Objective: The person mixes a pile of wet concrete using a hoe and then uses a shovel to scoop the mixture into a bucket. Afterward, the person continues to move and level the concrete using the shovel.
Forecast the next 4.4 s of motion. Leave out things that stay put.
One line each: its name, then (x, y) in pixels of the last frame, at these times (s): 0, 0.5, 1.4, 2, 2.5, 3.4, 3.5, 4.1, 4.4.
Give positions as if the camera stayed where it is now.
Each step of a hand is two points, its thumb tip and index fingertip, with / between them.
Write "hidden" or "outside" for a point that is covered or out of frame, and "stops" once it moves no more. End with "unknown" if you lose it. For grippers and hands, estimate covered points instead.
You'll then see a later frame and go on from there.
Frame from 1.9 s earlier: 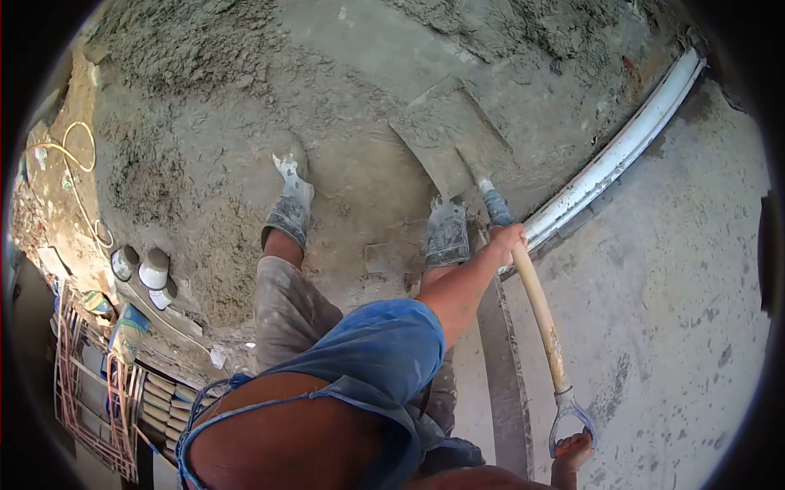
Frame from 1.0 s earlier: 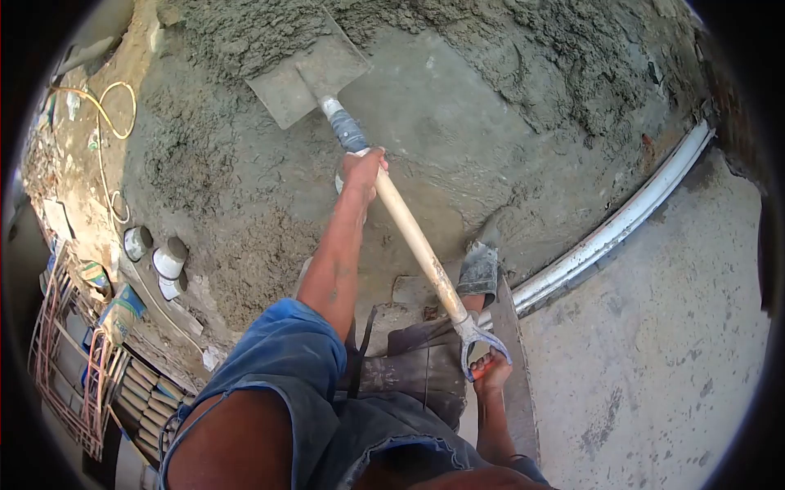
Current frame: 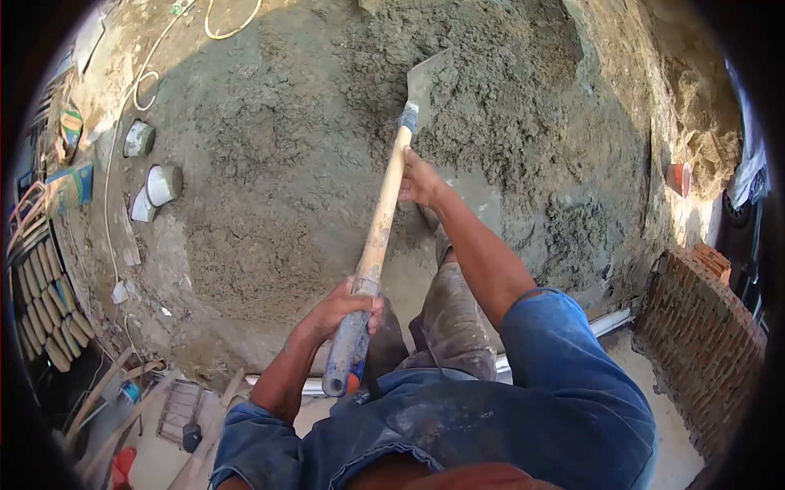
wooden-shafted shovel with orange D-grip: (391, 184) (439, 234) (438, 338) (421, 302) (392, 258) (378, 232) (355, 193) (383, 135) (372, 172)
left hand: (372, 304)/(381, 290) (406, 365)/(397, 340) (468, 436)/(480, 430) (434, 426)/(446, 422) (404, 393)/(416, 387) (370, 386)/(381, 389) (335, 340)/(345, 342) (409, 330)/(400, 328) (385, 368)/(390, 363)
right hand: (406, 146)/(395, 163) (440, 168)/(444, 174) (411, 297)/(419, 299) (406, 276)/(408, 276) (390, 193)/(397, 194) (370, 209)/(372, 209) (357, 165)/(360, 165) (384, 81)/(382, 83) (355, 124)/(356, 125)

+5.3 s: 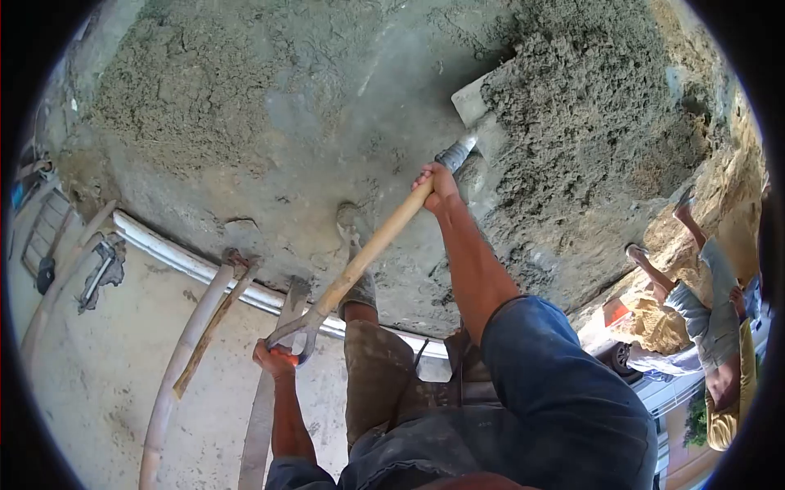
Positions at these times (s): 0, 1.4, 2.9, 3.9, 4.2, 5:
wooden-shafted shovel with orange D-grip: (408, 208) (315, 264) (426, 297) (513, 275) (542, 300) (461, 405)
left hand: (257, 336)/(268, 341) (227, 411)/(242, 425) (268, 377)/(277, 387) (345, 325)/(352, 340) (358, 331)/(367, 344) outside
right hand: (424, 161)/(427, 165) (318, 211)/(325, 218) (459, 247)/(457, 252) (545, 244)/(550, 249) (580, 275)/(585, 279) (472, 305)/(470, 302)

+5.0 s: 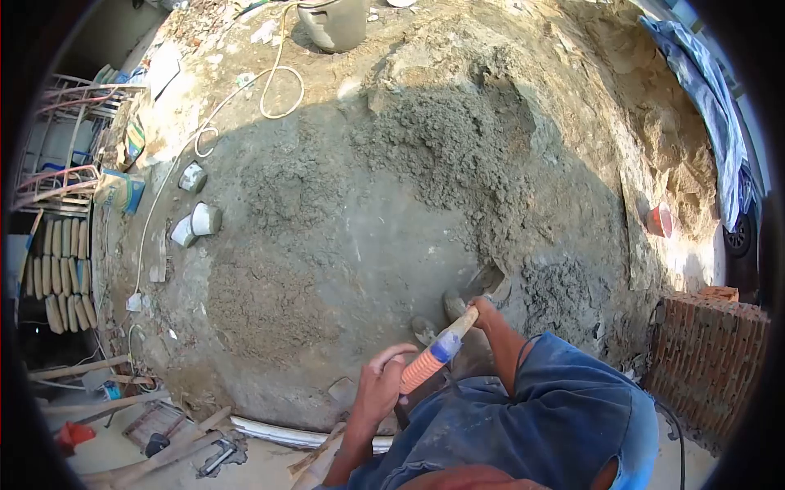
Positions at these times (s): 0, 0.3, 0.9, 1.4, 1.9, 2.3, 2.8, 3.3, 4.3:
wooden-shafted shovel with orange D-grip: (466, 320) (538, 276) (544, 313) (547, 319) (568, 374) (566, 388) (591, 358) (590, 324) (492, 391)
left hand: (403, 360)/(412, 349) (588, 406)/(607, 355) (308, 293)/(408, 265) (290, 230)/(311, 241) (418, 244)/(423, 237) (428, 256)/(427, 246) (451, 217)/(448, 214) (504, 262)/(499, 265) (491, 368)/(488, 373)
right hand: (470, 296)/(470, 296) (528, 265)/(522, 271) (551, 295)/(542, 300) (616, 345)/(606, 333) (598, 415)/(609, 400) (600, 435)/(599, 433) (620, 396)/(613, 399) (615, 387)/(606, 394) outside

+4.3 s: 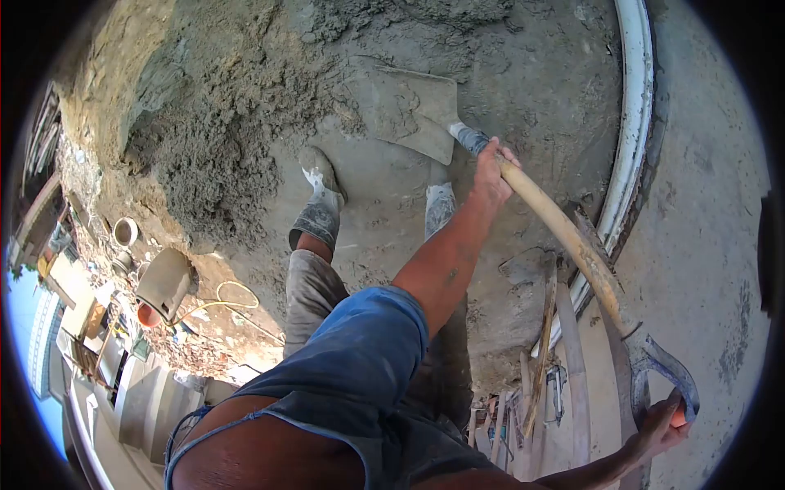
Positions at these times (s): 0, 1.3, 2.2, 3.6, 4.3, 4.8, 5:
wooden-shafted shovel with orange D-grip: (521, 186) (402, 78) (250, 192) (154, 230) (311, 112) (342, 88) (320, 33)
left hand: (490, 135)/(502, 140) (375, 56)/(375, 60) (218, 149)/(219, 158) (139, 214)/(142, 216) (303, 76)/(300, 82) (348, 57)/(344, 61) (324, 13)/(320, 16)
right hand: (678, 392)/(677, 395) (677, 238)/(682, 265) (457, 307)/(467, 312) (287, 283)/(303, 277) (525, 262)/(522, 272) (509, 279)/(494, 309) (550, 120)/(550, 152)

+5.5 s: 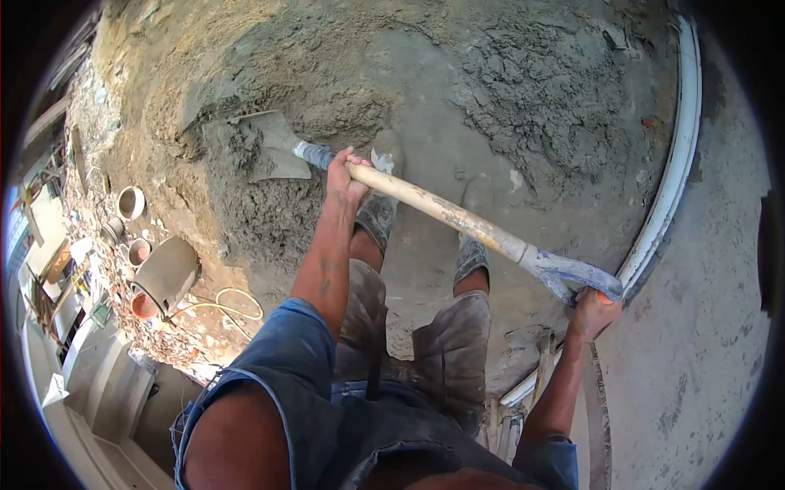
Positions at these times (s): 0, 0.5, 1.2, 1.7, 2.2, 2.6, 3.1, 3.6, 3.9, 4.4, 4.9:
wooden-shafted shovel with orange D-grip: (383, 183) (460, 225) (445, 180) (213, 243) (442, 113) (633, 138) (591, 86) (459, 3) (409, 36) (508, 62) (610, 65)
left hand: (349, 146)/(347, 153) (446, 185)/(441, 193) (422, 139)/(421, 144) (192, 216)/(201, 222) (396, 73)/(396, 84) (616, 102)/(615, 107) (563, 59)/(563, 62) (385, 2)/(384, 6) (294, 59)/(292, 75) (465, 27)/(465, 37) (589, 39)/(586, 41)
right hand: (595, 273)/(593, 279) (594, 355)/(589, 362) (637, 304)/(632, 319) (585, 347)/(615, 317) (667, 230)/(668, 230) (748, 336)/(743, 350) unknown

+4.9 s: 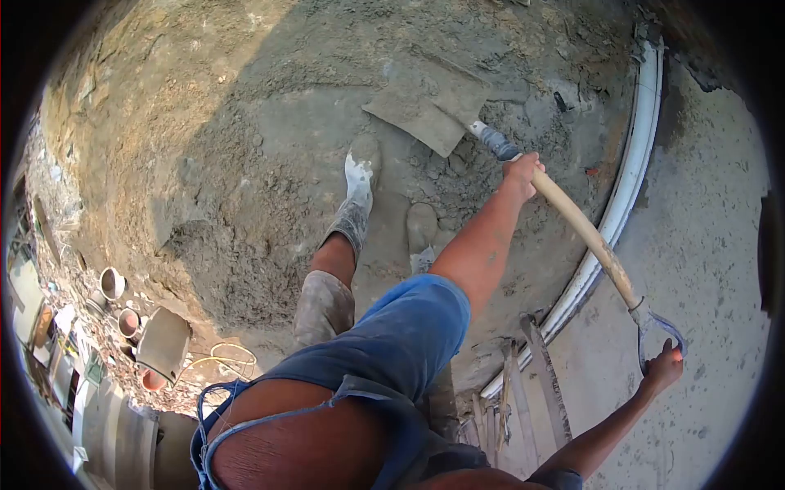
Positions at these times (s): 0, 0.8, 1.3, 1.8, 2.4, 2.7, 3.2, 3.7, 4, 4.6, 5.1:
wooden-shafted shovel with orange D-grip: (549, 191) (226, 216) outside outside (275, 489) outside outside outside outside outside outside
left hand: (535, 149)/(531, 153) (200, 179)/(205, 191) (174, 454)/(189, 454) outside (366, 442)/(367, 437) (352, 461)/(351, 455) (407, 456)/(407, 451) (429, 440)/(428, 435) (401, 445)/(402, 439) (406, 444)/(406, 438) (393, 447)/(394, 441)
right hand: (671, 336)/(665, 347) (675, 249)/(661, 266) unknown

